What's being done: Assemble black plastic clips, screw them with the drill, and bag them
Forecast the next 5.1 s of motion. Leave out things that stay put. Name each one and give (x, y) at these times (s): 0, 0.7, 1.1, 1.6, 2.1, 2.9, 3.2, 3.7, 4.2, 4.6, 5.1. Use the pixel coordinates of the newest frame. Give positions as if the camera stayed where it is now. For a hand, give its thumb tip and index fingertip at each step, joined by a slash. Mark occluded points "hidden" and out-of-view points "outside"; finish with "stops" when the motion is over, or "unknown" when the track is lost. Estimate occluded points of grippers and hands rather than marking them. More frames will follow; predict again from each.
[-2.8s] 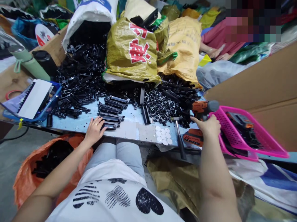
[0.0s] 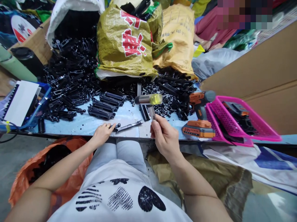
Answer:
small hammer: (153, 115) (155, 117) (167, 124) stops
assembled black folding clip: (126, 127) (126, 126) (120, 130) (123, 119) (122, 112) (121, 115) (120, 110) (116, 116) (114, 132) (114, 137) (114, 176)
left hand: (109, 130)/(116, 125) (115, 129)/(114, 126) (122, 131)/(123, 124) (123, 129)/(120, 117) (121, 125)/(116, 111) (122, 128)/(118, 115) (118, 125)/(113, 112) (117, 128)/(112, 115) (114, 135)/(116, 126) (107, 137)/(101, 139) (104, 181)/(114, 152)
right hand: (150, 123)/(145, 117) (153, 120)/(153, 117) (129, 126)/(123, 120) (124, 124)/(127, 122) (127, 111)/(126, 120) (123, 121)/(125, 119) (123, 111)/(123, 122) (121, 116)/(121, 123) (119, 132)/(122, 124) (126, 139)/(134, 133) (104, 140)/(98, 134)

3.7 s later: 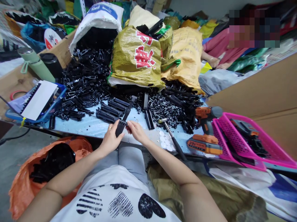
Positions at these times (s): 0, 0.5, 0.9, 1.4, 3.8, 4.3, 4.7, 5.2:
assembled black folding clip: (124, 120) (120, 135) (120, 141) (119, 178) hidden hidden hidden hidden
bunch of assembled black clips: (112, 110) (112, 110) (112, 110) (112, 110) (72, 167) hidden hidden hidden
left hand: (123, 132)/(120, 119) (119, 139)/(122, 131) (112, 140)/(106, 142) (108, 182)/(119, 155) (70, 155)/(67, 153) (82, 154)/(83, 149) (79, 134)/(77, 127) (97, 110)/(86, 106)
right hand: (128, 121)/(127, 128) (125, 136)/(128, 129) (131, 144)/(138, 139) (110, 142)/(104, 136) unknown

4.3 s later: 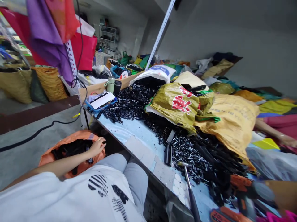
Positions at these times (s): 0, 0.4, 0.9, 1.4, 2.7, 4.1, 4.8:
black plastic clip base: (171, 137) (171, 137) (171, 137) (157, 135) (152, 153) (142, 152) (138, 150)
black slotted plastic link: hidden hidden hidden hidden (148, 121) (155, 122) (155, 122)
left hand: (105, 143)/(106, 141) (112, 128)/(113, 124) (129, 121)/(123, 114) (134, 119)/(138, 117) (142, 133)/(143, 128) (140, 144)/(139, 145) (139, 130)/(139, 126)

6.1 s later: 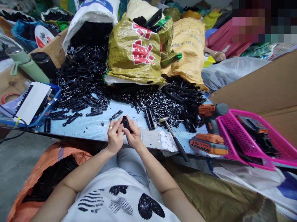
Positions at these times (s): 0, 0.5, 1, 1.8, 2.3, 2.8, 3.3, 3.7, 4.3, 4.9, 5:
black plastic clip base: (126, 124) (125, 123) (124, 136) (119, 132) (115, 130) (116, 132) (117, 132) (117, 132) (116, 135) (119, 133) (119, 133)
black plastic clip base: (149, 120) (149, 120) (163, 85) (157, 106) stops
black slotted plastic link: (116, 115) (116, 115) (116, 115) (113, 109) hidden hidden hidden hidden hidden hidden hidden
black hinged clip arm: hidden hidden hidden (144, 122) (138, 134) (132, 139) (131, 138) (131, 139) (131, 138) (137, 137) (137, 137)
left hand: (121, 125)/(123, 116) (120, 124)/(121, 117) (123, 137)/(132, 135) (113, 111)/(115, 107) (119, 132)/(122, 127) (130, 142)/(127, 131) (128, 145)/(127, 129) (130, 145)/(128, 130) (129, 142)/(127, 133) (95, 130)/(96, 126) (93, 130)/(96, 128)
right hand: (124, 129)/(126, 115) (125, 127)/(125, 116) (161, 95)/(164, 87) (152, 127)/(152, 125) (142, 137)/(144, 134) (133, 142)/(137, 139) (134, 142)/(138, 140) (134, 142)/(138, 140) (135, 139)/(137, 135) (139, 125)/(140, 123) (139, 116)/(140, 114)

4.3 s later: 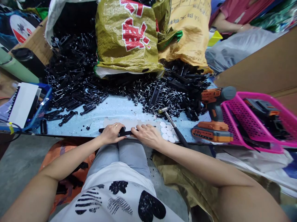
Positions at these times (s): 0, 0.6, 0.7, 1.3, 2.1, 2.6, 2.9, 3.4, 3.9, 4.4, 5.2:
black plastic clip base: (114, 130) (117, 128) (117, 128) (117, 129) (117, 129) (121, 128) (122, 168) (128, 153) (117, 104) stops
black plastic clip base: (155, 97) (155, 97) (155, 97) (155, 97) (155, 97) (155, 97) (155, 97) (155, 97) (155, 92) (127, 116) (124, 117)
black hinged clip arm: (129, 133) (134, 131) (134, 131) (134, 131) (136, 129) (131, 133) (139, 177) (142, 154) hidden hidden hidden
black slotted plastic link: hidden hidden hidden hidden hidden hidden hidden hidden hidden (75, 104) (105, 120)
left hand: (127, 137)/(124, 128) (92, 127)/(92, 124) (90, 128)/(92, 125) (104, 128)/(106, 129) (124, 136)/(126, 126) (123, 132)/(119, 127) (112, 157)/(118, 159) (116, 144)/(128, 145) (129, 107)/(123, 101) (78, 93)/(75, 96) (107, 120)/(106, 120)
right hand: (133, 133)/(135, 129) (137, 119)/(138, 116) (136, 109)/(137, 107) (128, 123)/(128, 124) (129, 130)/(126, 128) (132, 135)/(140, 130) (146, 170)/(144, 160) (141, 140)/(128, 126) (148, 93)/(160, 85) (129, 118)/(134, 112) (114, 119)/(114, 112)

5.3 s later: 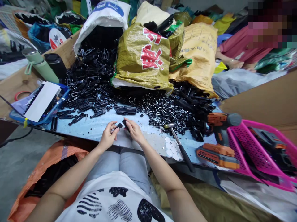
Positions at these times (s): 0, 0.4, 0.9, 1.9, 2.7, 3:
black plastic clip base: (127, 126) (133, 133) (131, 132) (128, 137) (121, 133) (123, 134)
black hinged clip arm: hidden hidden hidden (185, 101) (138, 125) (140, 139)
left hand: (119, 128)/(117, 123) (124, 131)/(127, 124) (125, 129)/(128, 121) (125, 137)/(133, 136) (127, 137)/(130, 131) (127, 136)/(130, 132)
right hand: (125, 123)/(122, 118) (130, 126)/(125, 119) (131, 129)/(129, 118) (187, 99)/(186, 101) (143, 131)/(143, 125) (141, 142)/(143, 138)

